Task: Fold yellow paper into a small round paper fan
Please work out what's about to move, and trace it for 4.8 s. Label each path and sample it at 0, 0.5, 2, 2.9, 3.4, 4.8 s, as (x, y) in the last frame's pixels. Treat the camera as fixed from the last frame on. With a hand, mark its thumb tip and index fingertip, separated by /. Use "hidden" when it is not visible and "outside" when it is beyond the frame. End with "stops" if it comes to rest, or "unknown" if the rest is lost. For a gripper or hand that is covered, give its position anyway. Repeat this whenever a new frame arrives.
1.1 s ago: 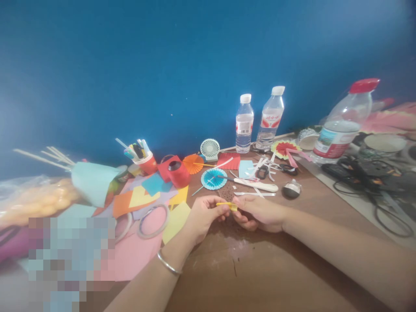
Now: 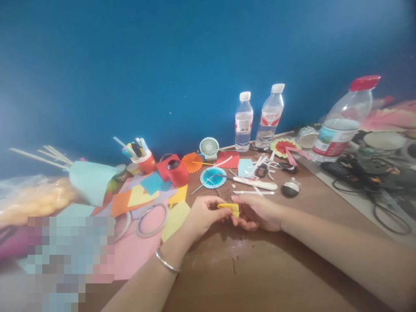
left hand: (233, 210)/(232, 213) (233, 211)/(232, 212) (231, 214)/(229, 215) (227, 207)/(225, 204) (229, 217)/(233, 209) (227, 210)/(225, 199)
right hand: (231, 197)/(233, 219) (229, 203)/(236, 223) (231, 212)/(238, 225) (229, 205)/(237, 219) (233, 210)/(244, 220) (233, 200)/(244, 213)

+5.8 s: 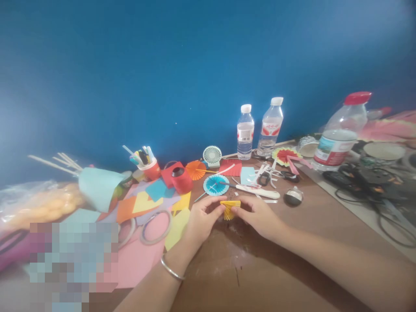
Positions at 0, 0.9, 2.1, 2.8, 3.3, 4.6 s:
yellow pleated paper fan: (229, 208) (233, 213) (232, 212) (230, 216) (228, 213) (240, 218)
left hand: (224, 206)/(225, 198) (231, 212)/(230, 206) (229, 214)/(232, 212) (230, 213)/(231, 220) (227, 214)/(229, 220) (235, 216)/(236, 213)
right hand: (233, 208)/(231, 211) (238, 209)/(234, 200) (237, 212)/(235, 213) (235, 208)/(233, 204) (233, 213)/(231, 195) (241, 214)/(242, 213)

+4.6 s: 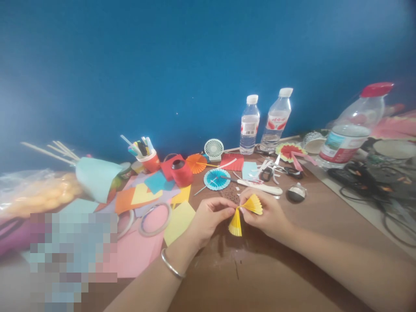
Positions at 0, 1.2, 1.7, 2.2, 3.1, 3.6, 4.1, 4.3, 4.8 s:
yellow pleated paper fan: (241, 213) (247, 219) (245, 222) (244, 225) (233, 206) (231, 204) (244, 230) (237, 229) (237, 229)
left hand: (236, 211)/(237, 208) (237, 215)/(238, 213) (236, 214)/(239, 210) (234, 214)/(236, 212) (221, 200)/(222, 199) (227, 205)/(225, 198) (233, 219)/(239, 214) (226, 213)/(232, 208) (172, 181)/(165, 177)
right hand: (242, 209)/(244, 208) (241, 211)/(241, 211) (243, 209)/(239, 203) (241, 211)/(241, 212) (243, 201)/(240, 187) (249, 191)/(245, 183) (261, 185)/(257, 182) (258, 188)/(254, 186) (254, 189)/(250, 188)

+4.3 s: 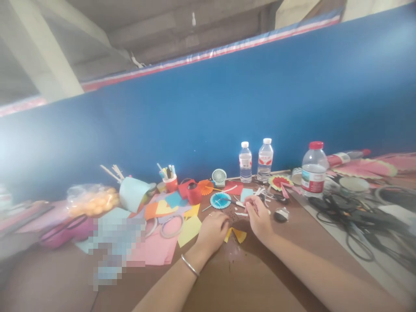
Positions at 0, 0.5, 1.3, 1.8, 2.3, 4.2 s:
white craft knife: (240, 205) (240, 205) (240, 205) (240, 205) (240, 205) (247, 199)
left hand: (226, 222)/(231, 219) (189, 197)/(184, 194) (191, 202)/(190, 206) (189, 198)/(190, 201) (182, 181)/(183, 181) unknown
right hand: (247, 203)/(246, 202) (245, 204)/(243, 204) (244, 204)/(242, 205) (244, 205)/(242, 205) (243, 205)/(241, 205) (249, 201)/(248, 191)

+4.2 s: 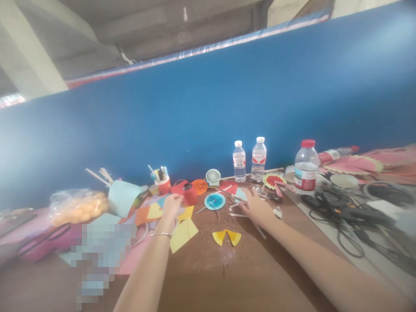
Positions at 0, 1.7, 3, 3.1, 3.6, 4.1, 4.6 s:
white craft knife: (240, 200) (250, 189) (222, 205) (216, 206) (206, 216) stops
right hand: (243, 202)/(242, 191) (253, 196)/(253, 194) (231, 210)/(222, 199) (226, 211)/(216, 203) (219, 222)/(205, 215) (218, 220)/(204, 214) (218, 224)/(205, 216)

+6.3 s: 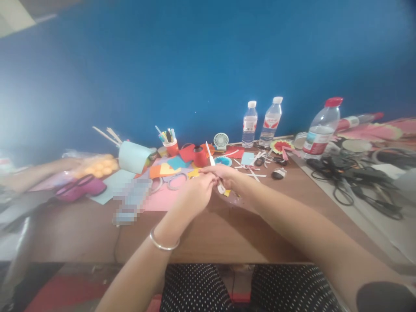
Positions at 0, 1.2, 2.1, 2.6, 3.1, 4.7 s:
white craft knife: hidden (208, 160) (200, 172) (201, 171) (211, 165) (210, 157)
left hand: (211, 183)/(216, 183) (191, 168)/(192, 170) (191, 166)/(193, 169) (190, 165)/(192, 167) (189, 160)/(191, 163) (198, 164)/(201, 170)

